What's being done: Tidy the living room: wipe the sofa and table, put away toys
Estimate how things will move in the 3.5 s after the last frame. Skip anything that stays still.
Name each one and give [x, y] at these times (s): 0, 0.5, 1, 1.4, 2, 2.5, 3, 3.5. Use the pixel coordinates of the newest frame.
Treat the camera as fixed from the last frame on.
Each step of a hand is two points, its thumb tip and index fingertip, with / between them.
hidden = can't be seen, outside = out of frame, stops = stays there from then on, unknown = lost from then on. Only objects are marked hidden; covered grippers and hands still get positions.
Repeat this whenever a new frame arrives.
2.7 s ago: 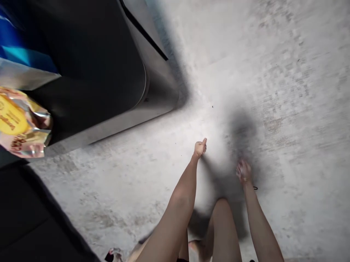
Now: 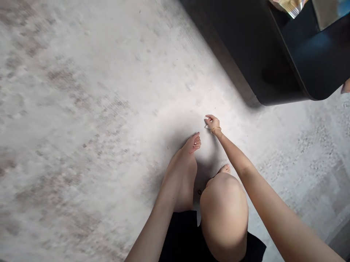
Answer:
white wipe: [206, 127] [224, 134] [240, 141] [253, 147] [289, 172] [287, 186] [285, 197] [285, 191]
left hand: [201, 133]/[194, 141] [216, 135]/[217, 136] [241, 147]/[236, 152] [245, 145]/[247, 148] [266, 154]/[263, 157] [273, 163]/[270, 164] [275, 171]/[274, 173] [277, 171]/[276, 174]
right hand: [206, 120]/[205, 118] [216, 136]/[213, 138] unknown

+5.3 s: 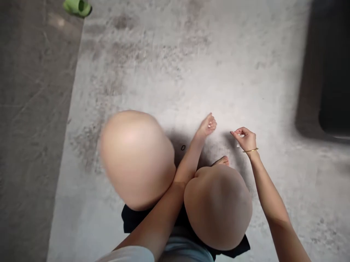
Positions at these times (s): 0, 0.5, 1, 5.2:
black hair tie: [183, 148] [189, 134] [195, 120] hidden
left hand: [212, 114]/[209, 122] [158, 124]/[157, 131] [203, 113]/[198, 118] unknown

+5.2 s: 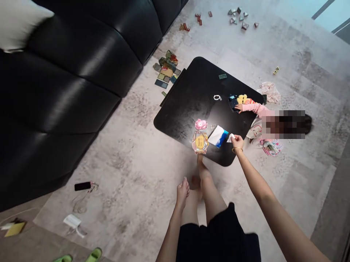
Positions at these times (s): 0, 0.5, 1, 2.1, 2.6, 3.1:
white wipe: [231, 138] [214, 102] [230, 89] [232, 80] [205, 82] hidden
left hand: [188, 174]/[185, 188] [179, 139]/[177, 148] [191, 109]/[188, 116] [201, 102]/[198, 106] stops
right hand: [232, 136]/[233, 136] [216, 106]/[215, 106] [231, 89]/[231, 88] [230, 79]/[230, 80] [206, 80]/[205, 81] unknown

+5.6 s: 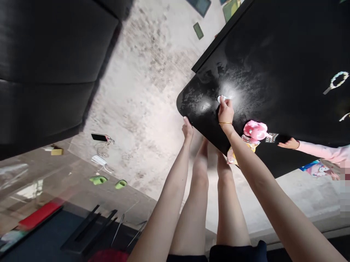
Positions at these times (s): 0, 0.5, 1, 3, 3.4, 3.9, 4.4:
white wipe: [222, 99] [245, 136] [271, 177] [325, 141] [323, 147] hidden hidden
left hand: [185, 118]/[193, 127] [180, 139]/[185, 145] [208, 188]/[204, 199] [280, 153]/[276, 160] [285, 144]/[280, 152] stops

